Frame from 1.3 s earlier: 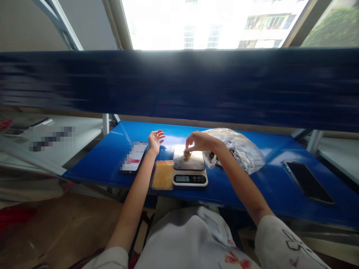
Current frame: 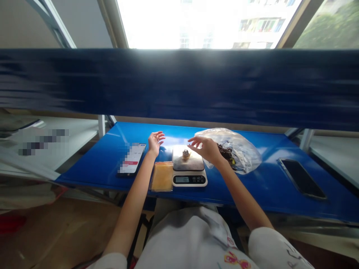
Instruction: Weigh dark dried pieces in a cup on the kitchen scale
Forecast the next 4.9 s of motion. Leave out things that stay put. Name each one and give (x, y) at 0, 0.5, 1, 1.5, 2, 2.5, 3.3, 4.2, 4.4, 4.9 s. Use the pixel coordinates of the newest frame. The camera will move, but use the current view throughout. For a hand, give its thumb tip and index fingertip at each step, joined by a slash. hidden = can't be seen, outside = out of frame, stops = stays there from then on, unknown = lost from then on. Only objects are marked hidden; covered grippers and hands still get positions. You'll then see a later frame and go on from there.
right hand: (189, 146)/(189, 143) (186, 149)/(186, 147) (221, 147)/(220, 145) (222, 152)/(224, 150) (228, 149)/(231, 147) (231, 154)/(231, 149) (235, 154)/(235, 151) (232, 155)/(237, 150) (237, 154)/(238, 150) (230, 141)/(234, 134)

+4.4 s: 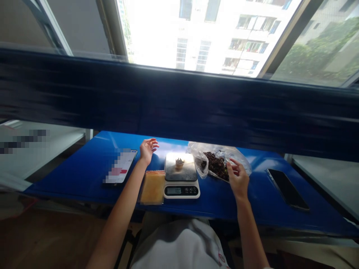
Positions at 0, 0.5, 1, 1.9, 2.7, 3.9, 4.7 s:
small clear zip bag: hidden hidden hidden (154, 182) (169, 191) (170, 189) (173, 192)
left hand: (150, 140)/(154, 141) (149, 139)/(154, 139) (151, 138)/(154, 139) (158, 182)/(158, 173) (166, 196)/(162, 185) (157, 179)/(150, 168) (173, 193)/(172, 202)
right hand: (228, 163)/(229, 159) (222, 150)/(226, 143) (224, 156)/(224, 157) (231, 158)/(228, 159) (177, 195)/(175, 191) (182, 194)/(180, 195) (177, 211)/(175, 199)

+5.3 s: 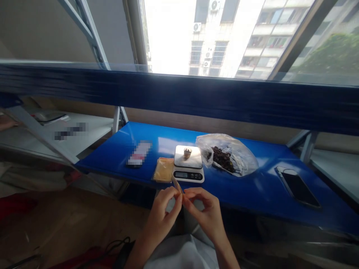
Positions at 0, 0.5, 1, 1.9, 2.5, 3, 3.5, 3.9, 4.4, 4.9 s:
small clear plastic cup: (187, 155) (187, 155) (187, 155) (187, 155) (191, 158) (185, 166) (185, 168) (193, 169) (196, 173) (202, 180)
small clear zip bag: (177, 187) (181, 188) (178, 194) (173, 194) (169, 184) (176, 175) (178, 178) (184, 179) (185, 179) (192, 186)
left hand: (180, 196)/(181, 204) (174, 198)/(175, 207) (176, 204)/(179, 211) (169, 190)/(174, 185) (171, 182)/(171, 176) (176, 173)/(179, 164) (184, 178)/(180, 166) (189, 179)/(192, 167) (192, 178)/(192, 172) (197, 183)/(200, 177)
right hand: (184, 198)/(183, 195) (192, 191)/(192, 198) (180, 199)/(173, 197) (182, 190)/(177, 186) (190, 159)/(193, 148) (184, 177)/(187, 166) (185, 177)/(191, 168) (192, 174)/(196, 167) (196, 175)/(199, 168) (201, 181)/(204, 173)

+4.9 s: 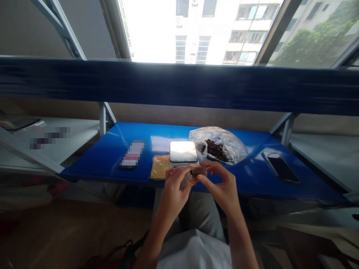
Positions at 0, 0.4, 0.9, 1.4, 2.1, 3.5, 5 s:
small clear plastic cup: (199, 173) (198, 168) (194, 171) (193, 169) (189, 165) (182, 166) (197, 167)
small clear zip bag: (189, 179) (188, 175) (186, 178) (185, 176) (183, 173) (178, 174) (187, 175)
left hand: (194, 176)/(196, 170) (194, 176)/(191, 165) (191, 175)/(191, 168) (194, 176)/(187, 168) (192, 176)/(183, 164) (182, 173)/(186, 166) (194, 176)/(190, 170)
right hand: (198, 174)/(200, 165) (198, 171)/(199, 160) (192, 174)/(193, 163) (196, 170)/(193, 161) (193, 166)/(192, 157) (183, 171)/(184, 163) (198, 172)/(196, 162)

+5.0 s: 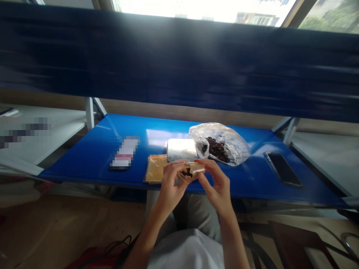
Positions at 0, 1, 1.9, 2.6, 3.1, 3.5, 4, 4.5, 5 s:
small clear plastic cup: (196, 170) (195, 168) (194, 167) (197, 165) (195, 168) (196, 167) (207, 160) (210, 162) (210, 167)
small clear zip bag: (185, 176) (185, 177) (185, 178) (185, 175) (186, 179) (185, 178) (178, 175) (169, 177) (168, 177)
left hand: (192, 177)/(188, 170) (192, 176)/(191, 169) (195, 176)/(195, 174) (193, 175)/(184, 160) (192, 175)/(194, 171) (192, 175)/(189, 170) (182, 171)/(179, 158) (164, 162)/(166, 151) (179, 168)/(176, 160)
right hand: (197, 173)/(196, 162) (197, 173)/(194, 159) (196, 172)/(195, 160) (198, 172)/(202, 159) (195, 175)/(197, 165) (196, 175)/(198, 163) (206, 165)/(212, 151) (205, 165)/(213, 158) (203, 167)/(215, 154)

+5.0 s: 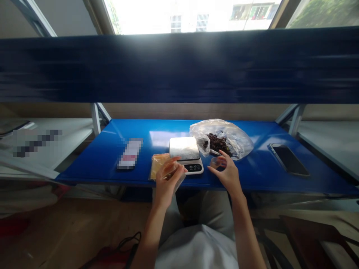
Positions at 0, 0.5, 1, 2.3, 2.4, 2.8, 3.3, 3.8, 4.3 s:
small clear zip bag: (173, 175) (186, 177) (189, 178) (200, 175) (199, 175) (199, 187) (203, 182) (197, 176) (184, 169)
left hand: (183, 165)/(180, 158) (192, 173)/(188, 157) (189, 177)/(190, 161) (200, 180)/(201, 166) (200, 179)/(201, 164) (196, 185)/(194, 162) (191, 176)/(191, 175) (185, 170)/(189, 169) (174, 166)/(179, 164)
right hand: (208, 164)/(219, 150) (191, 182)/(185, 177) (176, 191)/(187, 196) (206, 177)/(199, 180) (216, 173)/(209, 170) (204, 187)/(197, 182) (211, 178)/(209, 179) (207, 169)/(206, 174) (190, 161)/(189, 166)

